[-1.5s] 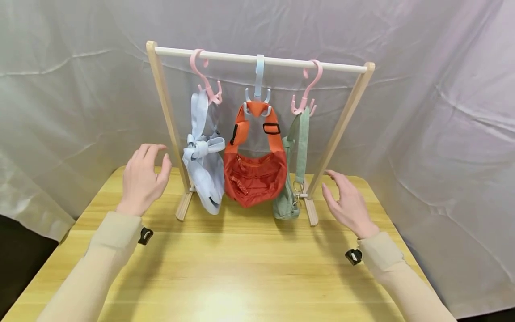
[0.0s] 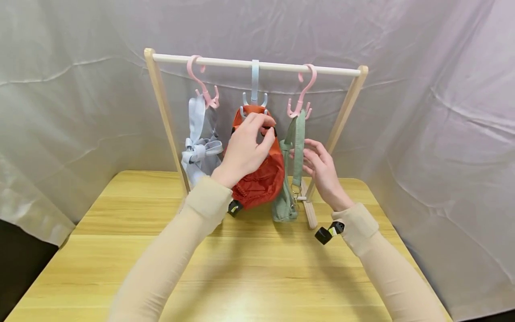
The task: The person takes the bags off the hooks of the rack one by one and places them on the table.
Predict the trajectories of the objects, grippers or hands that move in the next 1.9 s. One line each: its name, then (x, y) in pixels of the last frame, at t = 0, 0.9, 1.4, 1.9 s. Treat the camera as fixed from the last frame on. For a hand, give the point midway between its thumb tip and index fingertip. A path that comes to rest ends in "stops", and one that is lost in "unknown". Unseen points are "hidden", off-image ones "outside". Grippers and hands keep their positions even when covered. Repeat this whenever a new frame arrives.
green shoulder bag: (286, 197) (284, 195) (286, 193) (288, 185)
left hand: (275, 128) (290, 132) (286, 133) (283, 126)
right hand: (304, 145) (291, 168) (293, 175) (309, 134)

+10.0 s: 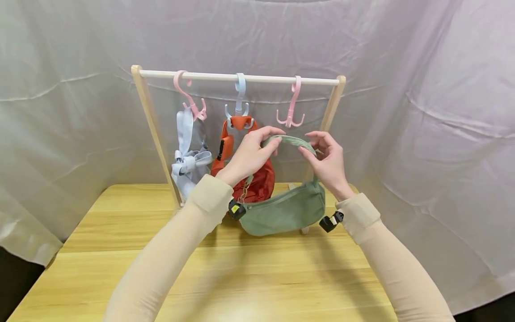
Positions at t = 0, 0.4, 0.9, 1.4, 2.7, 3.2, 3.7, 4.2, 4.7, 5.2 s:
green shoulder bag: (283, 212) (281, 219) (278, 222) (276, 223) (290, 222) (291, 224) (293, 225) (297, 229) (301, 232) (304, 239)
left hand: (285, 137) (291, 145) (293, 151) (287, 160) (278, 233) (263, 205) (264, 204) (267, 207) (272, 216) (275, 217)
right hand: (305, 142) (304, 163) (305, 194) (305, 205) (314, 200) (319, 203) (325, 204) (331, 205) (336, 206) (338, 205)

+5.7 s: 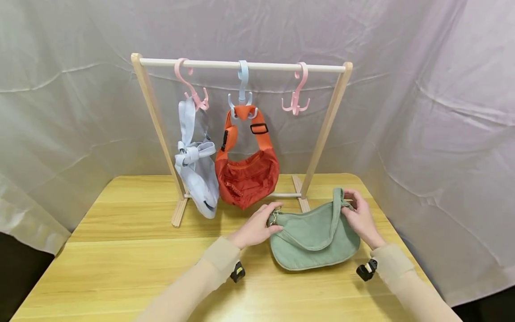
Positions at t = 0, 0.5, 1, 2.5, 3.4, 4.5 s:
green shoulder bag: (315, 240) (316, 243) (315, 249) (327, 252) (328, 251) (324, 255)
left hand: (285, 216) (286, 218) (283, 225) (289, 232) (290, 236) (290, 222)
right hand: (344, 200) (338, 198) (332, 211) (347, 222) (351, 221) (338, 207)

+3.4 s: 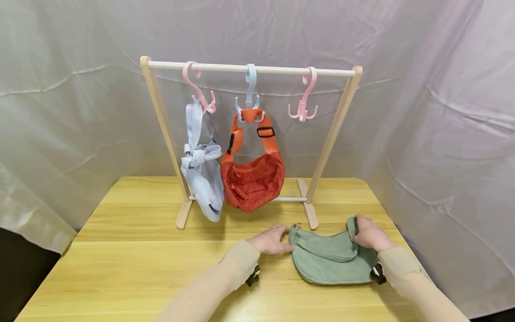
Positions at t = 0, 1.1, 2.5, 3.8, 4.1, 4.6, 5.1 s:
red bag with orange strap: (253, 182) (253, 182) (253, 182) (257, 184) (258, 185) (256, 188) (260, 194)
left hand: (294, 240) (295, 226) (265, 140) (253, 119) stops
right hand: (356, 227) (344, 213) (299, 189) (283, 177) (282, 171) (277, 159) (274, 142)

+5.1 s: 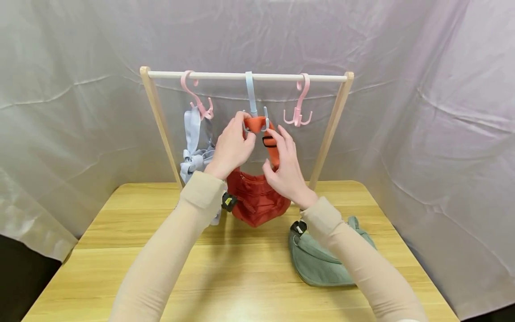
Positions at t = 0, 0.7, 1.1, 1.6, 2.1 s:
right hand: (270, 146) (275, 131) (273, 127) (265, 124) (266, 126)

